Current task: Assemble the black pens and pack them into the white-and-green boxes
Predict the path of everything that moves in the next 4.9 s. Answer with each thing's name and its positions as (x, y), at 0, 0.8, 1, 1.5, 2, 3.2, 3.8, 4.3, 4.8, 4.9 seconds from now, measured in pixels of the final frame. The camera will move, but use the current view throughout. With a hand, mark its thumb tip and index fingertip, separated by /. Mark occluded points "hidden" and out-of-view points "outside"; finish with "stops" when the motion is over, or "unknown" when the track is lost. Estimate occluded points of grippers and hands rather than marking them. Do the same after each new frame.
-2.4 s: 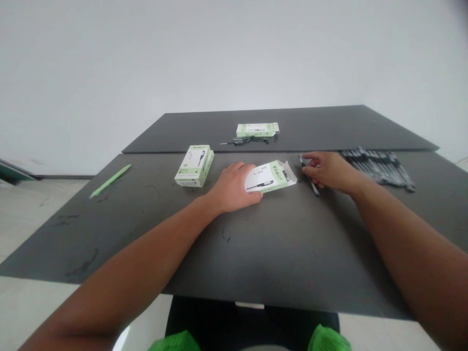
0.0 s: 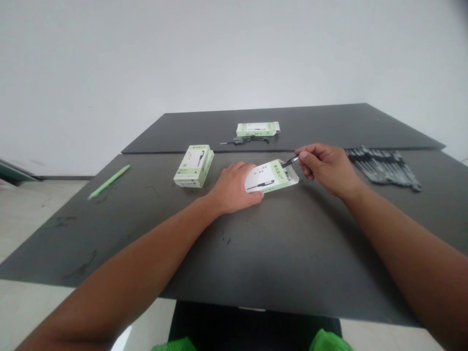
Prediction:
black pen: hidden hidden hidden hidden (339, 173) (313, 158) (291, 158) (285, 164) stops
right hand: (295, 154)/(296, 157) (284, 172)/(284, 175) (295, 161)/(293, 163) (329, 162)/(343, 159) (334, 164)/(335, 164) (320, 143)/(328, 134) (296, 154)/(299, 146) (290, 156)/(294, 153) (290, 155)/(293, 160) (289, 157)/(290, 160)

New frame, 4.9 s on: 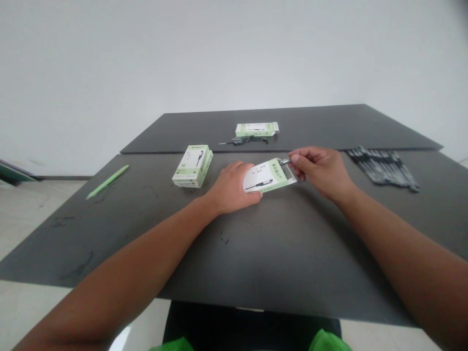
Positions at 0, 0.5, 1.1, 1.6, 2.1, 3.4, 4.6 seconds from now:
right hand: (288, 157)/(288, 160) (287, 161)/(286, 162) (284, 168)/(282, 169) (289, 180)/(281, 160) (285, 181)/(279, 158) (287, 163)/(287, 135) (284, 158)/(285, 152)

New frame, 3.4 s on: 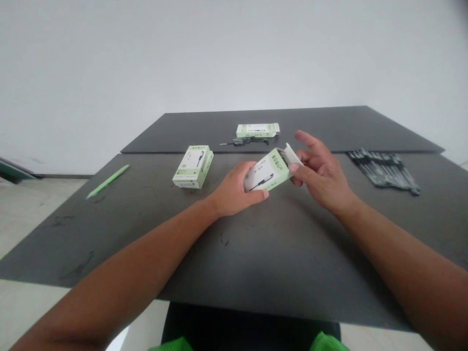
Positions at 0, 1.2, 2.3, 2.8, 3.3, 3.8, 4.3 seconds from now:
white-and-green pen box: (268, 172) (271, 175) (271, 177) (270, 178) (266, 174) (266, 174) (253, 157)
left hand: (266, 195)/(261, 167) (264, 196)/(263, 169) (263, 197)/(262, 173) (262, 198)/(260, 178) (262, 193)/(259, 172) (262, 194)/(258, 174) (249, 178)/(242, 162)
right hand: (288, 166)/(289, 138) (285, 161)/(286, 154) (281, 164)/(283, 159) (284, 165)/(279, 161) (283, 164)/(281, 158) (280, 166)/(278, 159) (282, 163)/(282, 162)

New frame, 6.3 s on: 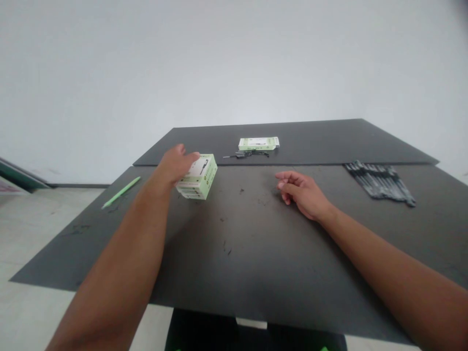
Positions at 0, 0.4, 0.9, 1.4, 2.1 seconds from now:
white-and-green pen box: (258, 143) (258, 143) (263, 141) (266, 134) (265, 186)
left hand: (201, 155)/(192, 150) (244, 142)/(240, 131) (255, 148)/(256, 138) (258, 145)/(257, 134) (255, 200)/(253, 185)
right hand: (277, 185)/(276, 177) (279, 182)/(278, 175) (280, 180)/(278, 174) (280, 181)/(279, 174) (290, 187)/(286, 169)

